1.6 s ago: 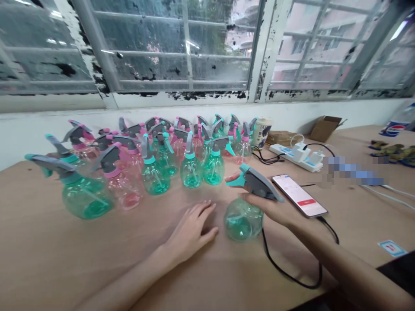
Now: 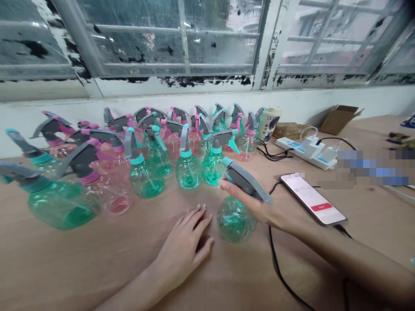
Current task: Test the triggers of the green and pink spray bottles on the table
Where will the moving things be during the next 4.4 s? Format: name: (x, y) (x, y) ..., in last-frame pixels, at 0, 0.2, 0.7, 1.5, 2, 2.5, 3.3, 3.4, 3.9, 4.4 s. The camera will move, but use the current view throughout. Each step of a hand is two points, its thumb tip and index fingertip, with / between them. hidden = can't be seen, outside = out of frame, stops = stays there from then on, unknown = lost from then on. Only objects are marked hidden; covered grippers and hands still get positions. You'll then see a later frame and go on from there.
green spray bottle: (237, 210) (236, 209) (235, 211) (236, 213) (237, 212) (236, 212) (241, 218) (240, 219) (263, 212) (247, 160)
right hand: (221, 181)/(225, 188) (220, 184)/(215, 179) (219, 187)/(210, 180) (221, 189)/(212, 169) (222, 191)/(215, 182) (223, 189)/(214, 174) (225, 198)/(219, 194) (221, 203)/(215, 188) (251, 201)/(251, 191) (251, 141)/(248, 148)

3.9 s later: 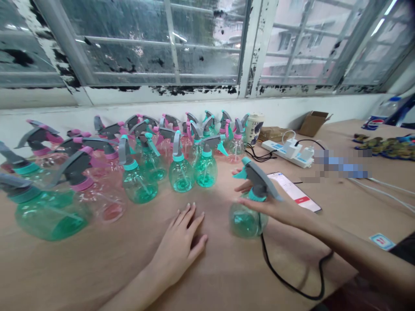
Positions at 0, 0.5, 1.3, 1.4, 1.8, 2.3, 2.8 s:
green spray bottle: (249, 207) (236, 163) (223, 158) (222, 157) (220, 152) stops
pink spray bottle: (235, 145) (235, 145) (235, 145) (235, 145) (235, 145) (242, 146) (234, 223)
left hand: (205, 236)/(204, 215) (204, 237)/(204, 216) (203, 236)/(204, 216) (203, 236)/(204, 216) (202, 236)/(204, 215) (202, 236)/(203, 216) (216, 256)/(212, 215)
right hand: (238, 198)/(239, 189) (238, 145)/(236, 152) (223, 167)/(230, 153) (221, 165)/(227, 152) (236, 151)/(241, 150) (234, 155)/(242, 145) (243, 250)/(230, 203)

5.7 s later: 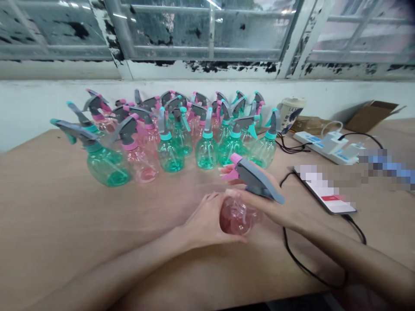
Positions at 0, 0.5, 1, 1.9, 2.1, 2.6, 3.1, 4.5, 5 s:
pink spray bottle: (239, 206) (240, 191) (245, 186) (244, 188) (244, 189) (246, 184) hidden (246, 181) (245, 181)
left hand: (248, 245)/(240, 194) (205, 201)/(201, 187) (203, 199)/(199, 187) stops
right hand: (231, 194)/(226, 175) (237, 175)/(230, 170) (232, 176)/(233, 173) unknown

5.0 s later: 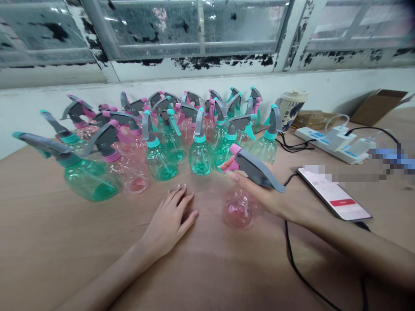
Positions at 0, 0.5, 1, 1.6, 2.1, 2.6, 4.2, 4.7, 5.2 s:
pink spray bottle: (241, 198) hidden hidden (340, 203) (337, 195) (301, 174) (267, 149) (265, 139) (265, 139)
green spray bottle: (265, 143) (265, 143) (265, 143) (265, 143) (265, 143) (265, 143) (293, 158) (299, 174) (255, 182)
green spray bottle: (200, 151) (200, 151) (199, 151) (187, 156) stops
green spray bottle: (226, 146) (226, 146) (226, 146) (230, 148) (216, 147) (217, 150) stops
left hand: (196, 212)/(194, 196) (193, 191)/(191, 178) (207, 153)/(192, 145) (234, 162)/(217, 143) (226, 153)/(204, 124) (242, 187)/(236, 167) (260, 169)/(243, 146) (249, 185)/(242, 164) (227, 210)/(231, 200)
right hand: (230, 174)/(229, 172) (230, 187)/(230, 184) (232, 185)/(230, 179) (264, 178)/(261, 157) (281, 184)/(281, 176) (265, 168)/(265, 169) (295, 158)/(290, 145) (297, 159)/(294, 151) (247, 161)/(239, 153)

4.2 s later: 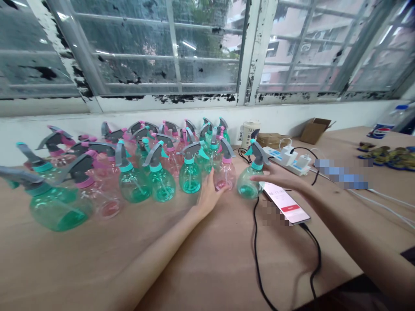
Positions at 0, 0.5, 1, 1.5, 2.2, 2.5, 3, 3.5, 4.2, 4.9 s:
pink spray bottle: (224, 171) (215, 166) stops
green spray bottle: (251, 176) (251, 190) (211, 199) (197, 218) (201, 203) (205, 206) (204, 203) (202, 207) (198, 213) (196, 215)
left hand: (228, 187)/(214, 167) (218, 202)/(213, 183) (196, 228)/(201, 218) (208, 244)/(199, 202) (184, 210)/(187, 198) (184, 213)/(191, 201) (189, 223)/(192, 210) (191, 225)/(193, 210) stops
right hand: (249, 176)/(248, 166) (246, 178)/(247, 171) (206, 182)/(202, 176) (185, 205)/(180, 188) (195, 187)/(195, 183) (197, 184)/(204, 190) (197, 185)/(195, 175) (196, 190)/(200, 194) (190, 200)/(193, 200) (189, 201)/(187, 192)

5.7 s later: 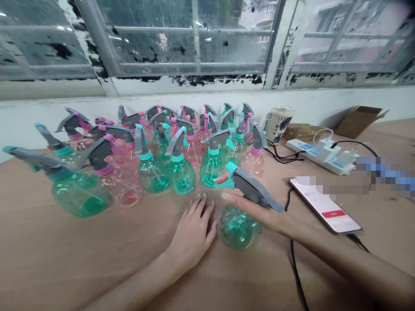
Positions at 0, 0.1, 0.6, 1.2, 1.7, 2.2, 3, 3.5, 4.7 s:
green spray bottle: (241, 218) (240, 218) (245, 220) (243, 231) (281, 190) (273, 165) (263, 160) (262, 159) hidden
left hand: (213, 221)/(215, 205) (214, 221)/(214, 205) (214, 221)/(214, 205) (214, 220)/(214, 204) (213, 220)/(213, 204) (252, 210)/(248, 191) (246, 206)/(246, 192) (248, 208)/(245, 194) (229, 210)/(236, 209)
right hand: (224, 196)/(219, 187) (224, 196)/(220, 187) (226, 198)/(232, 202) (228, 228)/(223, 212) (277, 175)/(275, 180) (280, 144)/(271, 147) (268, 166)/(265, 153) (271, 121)/(270, 121) (369, 85)/(331, 101)

